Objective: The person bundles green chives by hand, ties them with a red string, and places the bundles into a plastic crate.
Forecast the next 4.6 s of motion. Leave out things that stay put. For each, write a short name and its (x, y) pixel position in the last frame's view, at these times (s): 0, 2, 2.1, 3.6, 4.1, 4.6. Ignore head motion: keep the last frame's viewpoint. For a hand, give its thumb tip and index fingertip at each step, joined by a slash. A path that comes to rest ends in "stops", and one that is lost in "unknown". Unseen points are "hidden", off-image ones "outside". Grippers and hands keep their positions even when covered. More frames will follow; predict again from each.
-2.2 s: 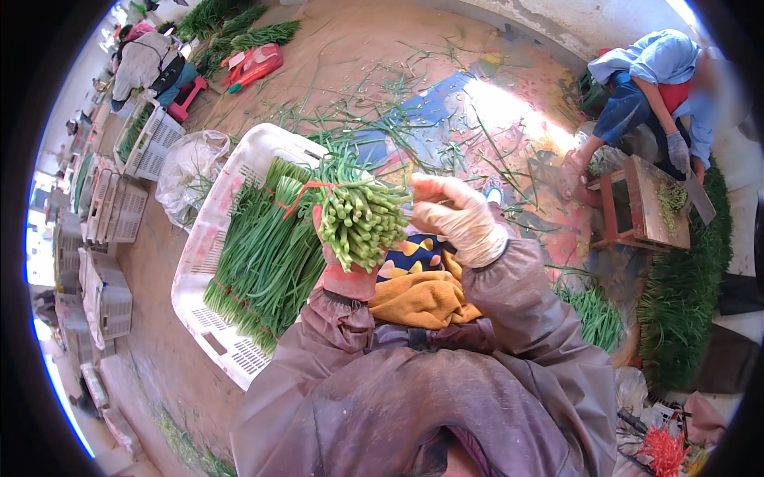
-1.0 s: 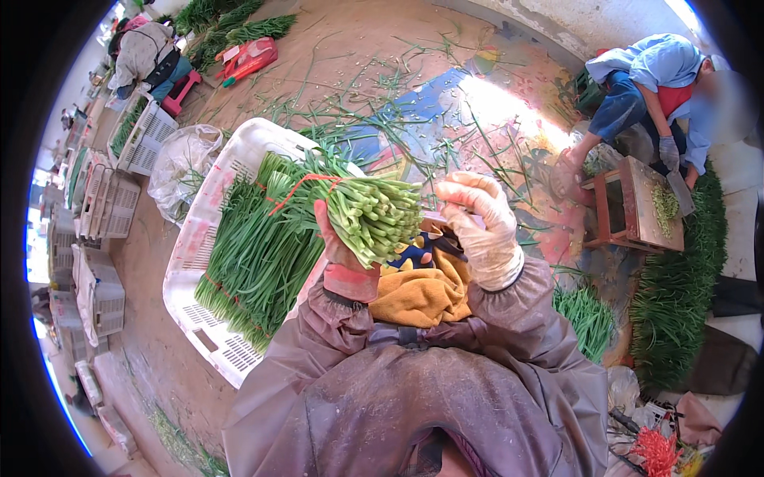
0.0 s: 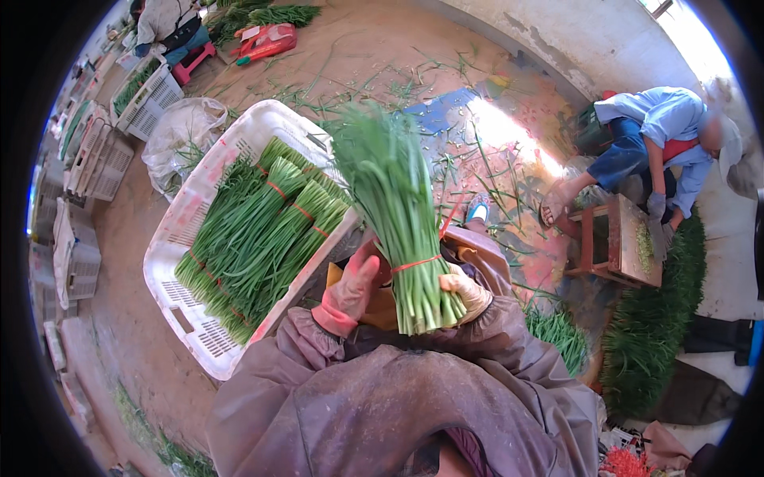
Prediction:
chive bundle tied with red string: (403, 221) (411, 223) (409, 224) (386, 292) (368, 303) (364, 309)
orange and navy patterned cloth: (382, 304) (382, 304) (382, 304) (382, 304) (456, 295) (437, 300)
left hand: (377, 255)/(394, 230) (408, 207)/(374, 166) (402, 206)/(372, 166) (396, 298)/(389, 250) (379, 299)/(379, 266) (380, 310)/(374, 273)
right hand: (442, 282)/(409, 262) (401, 269)/(402, 246) (403, 267)/(402, 246) (495, 264)/(498, 259) (479, 273)/(484, 272) (455, 289)/(467, 270)

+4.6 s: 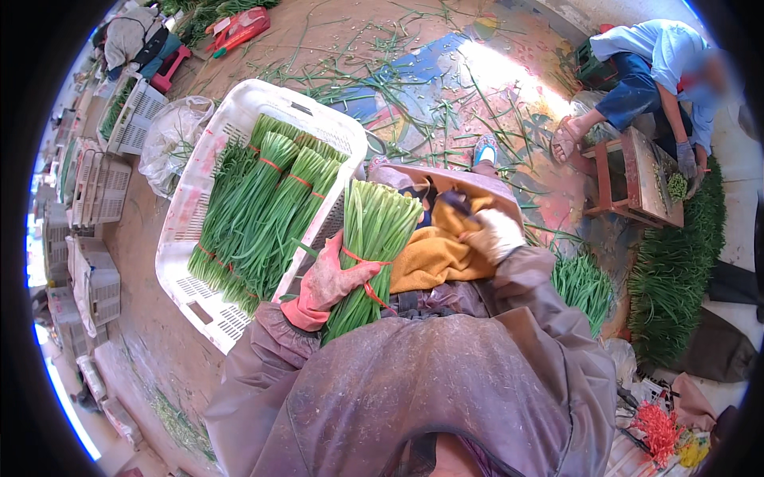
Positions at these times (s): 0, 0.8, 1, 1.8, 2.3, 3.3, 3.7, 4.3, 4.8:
chive bundle tied with red string: (364, 268) (398, 264) (378, 297) (374, 277) (349, 271) (393, 255) (385, 264) (166, 200) (236, 172)
orange and navy patterned cloth: (439, 248) (469, 218) (418, 224) (460, 181) (438, 238) (458, 259) stops
left hand: (379, 267)/(371, 228) (405, 272)/(399, 230) (398, 271)/(398, 233) (347, 284)/(377, 237) (342, 281)/(344, 208) (394, 272)/(406, 209) (402, 293)/(413, 232) (206, 200)/(173, 158) (255, 178)/(236, 167)
right hand: (465, 236)/(476, 215) (472, 197)/(465, 185) (424, 235)/(399, 230) (478, 203)/(469, 174) (429, 306)/(410, 279) (614, 91)/(612, 83) (430, 207)/(416, 198) (497, 179)/(497, 174) (486, 176)/(484, 171)

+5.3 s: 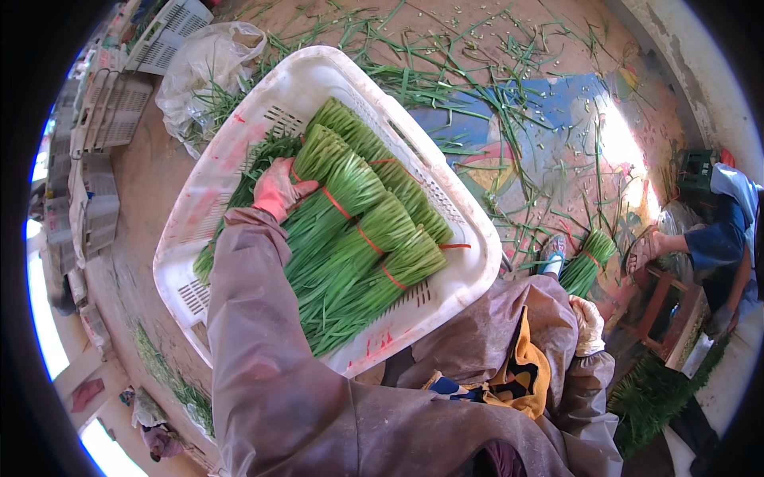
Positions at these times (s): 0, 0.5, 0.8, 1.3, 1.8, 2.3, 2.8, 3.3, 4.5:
chive bundle tied with red string: (286, 176) (273, 189) (273, 204) stops
chive bundle tied with red string: (583, 268) (583, 268) (583, 268) (580, 266) (630, 282) (453, 351) (375, 269) (343, 373) (473, 463)
left hand: (312, 186)/(296, 160) (309, 185)/(283, 157) (360, 192)/(359, 157) (402, 243)/(401, 210) (490, 286)/(466, 222) (291, 411)/(341, 331) (236, 351)/(252, 307) (263, 468)/(230, 367) outside/(518, 434)
right hand: (573, 307)/(575, 300) (578, 296)/(583, 284) (588, 286)/(603, 282) (575, 262)/(586, 266) (613, 290)/(641, 262) (508, 390)/(585, 364) (598, 373)/(607, 361) (511, 393)/(516, 381) outside

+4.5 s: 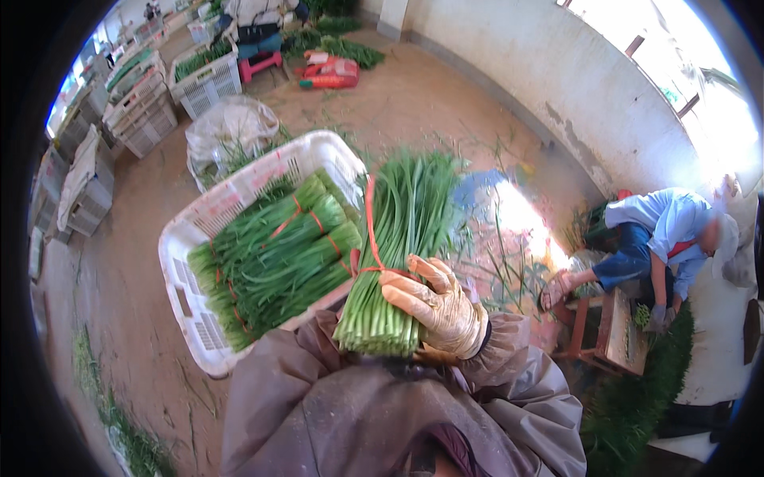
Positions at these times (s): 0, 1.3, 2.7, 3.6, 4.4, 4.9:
chive bundle tied with red string: (396, 248) (333, 204) (303, 199) (301, 223) (313, 222) (365, 226)
left hand: (375, 255)/(422, 252) (377, 249)/(354, 217) (345, 239)/(313, 211) (309, 232)/(315, 214) (308, 235)/(335, 218) (396, 278)/(385, 237)
right hand: (408, 326)/(384, 290) (399, 296)/(410, 294) (396, 270)/(401, 269) (395, 295)/(380, 282) (432, 328)/(432, 322) (403, 280)/(433, 217)

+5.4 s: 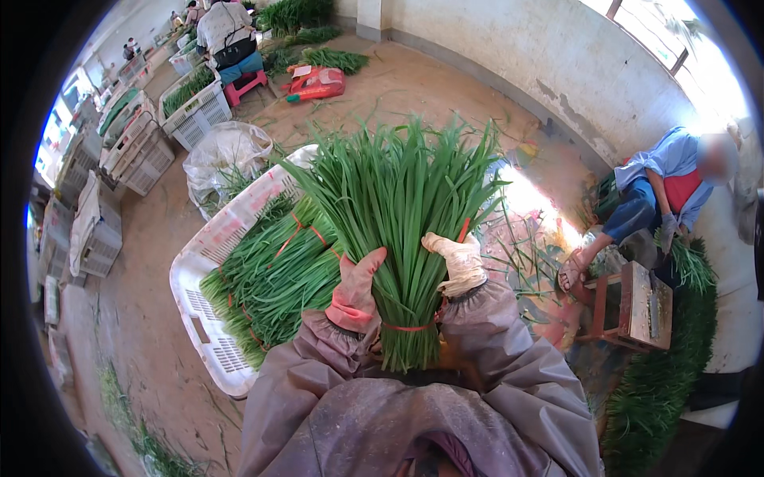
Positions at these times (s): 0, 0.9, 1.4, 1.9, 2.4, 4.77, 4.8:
chive bundle tied with red string: (406, 244) (422, 252) (372, 255) (357, 253) (286, 297) (282, 324) (282, 324)
chive bundle tied with red string: hidden hidden (443, 285) hidden hidden (523, 280) (527, 272)
left hand: (386, 250)/(378, 226) (364, 260)/(376, 253) (362, 277)/(389, 259) (341, 263)/(363, 248) (265, 340)/(268, 307) (461, 303)/(466, 283) (462, 298)/(466, 280)
right hand: (427, 234)/(429, 226) (445, 272)/(419, 284) (388, 304)/(388, 279) (407, 311)/(410, 256) (421, 305)/(418, 283) (524, 274)/(537, 261) (530, 269)/(540, 255)

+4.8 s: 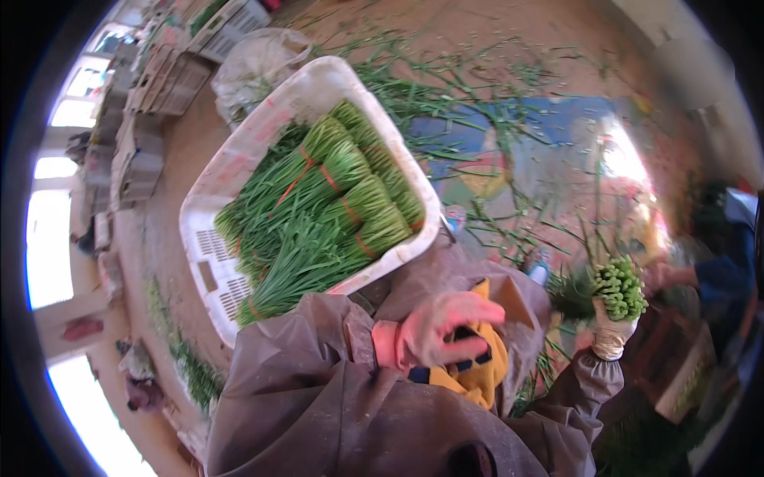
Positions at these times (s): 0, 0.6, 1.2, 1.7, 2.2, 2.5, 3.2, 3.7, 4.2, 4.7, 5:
chive bundle tied with red string: (594, 295) (366, 296) (389, 298) (363, 302) (347, 310) (314, 261) (350, 265) (308, 274) (298, 256) (261, 266) (275, 255)
left hand: (480, 349)/(500, 316) (366, 326)/(438, 316) (391, 383)/(421, 311) (385, 370)/(402, 322) (363, 353)/(395, 312) (319, 257)/(346, 228) (342, 249)/(414, 270) (346, 259)/(392, 271) (345, 266)/(367, 240) (293, 269)/(354, 251) (290, 257)/(350, 242)
right hand: (599, 298)/(619, 277) (470, 405)/(475, 404) (396, 343)/(418, 295) (542, 81)/(545, 45) (453, 128)/(443, 91) (389, 328)/(424, 250) (397, 314)/(374, 293) (363, 374)/(348, 364) (404, 363)/(394, 360) (386, 352)/(382, 350) (472, 398)/(476, 404)

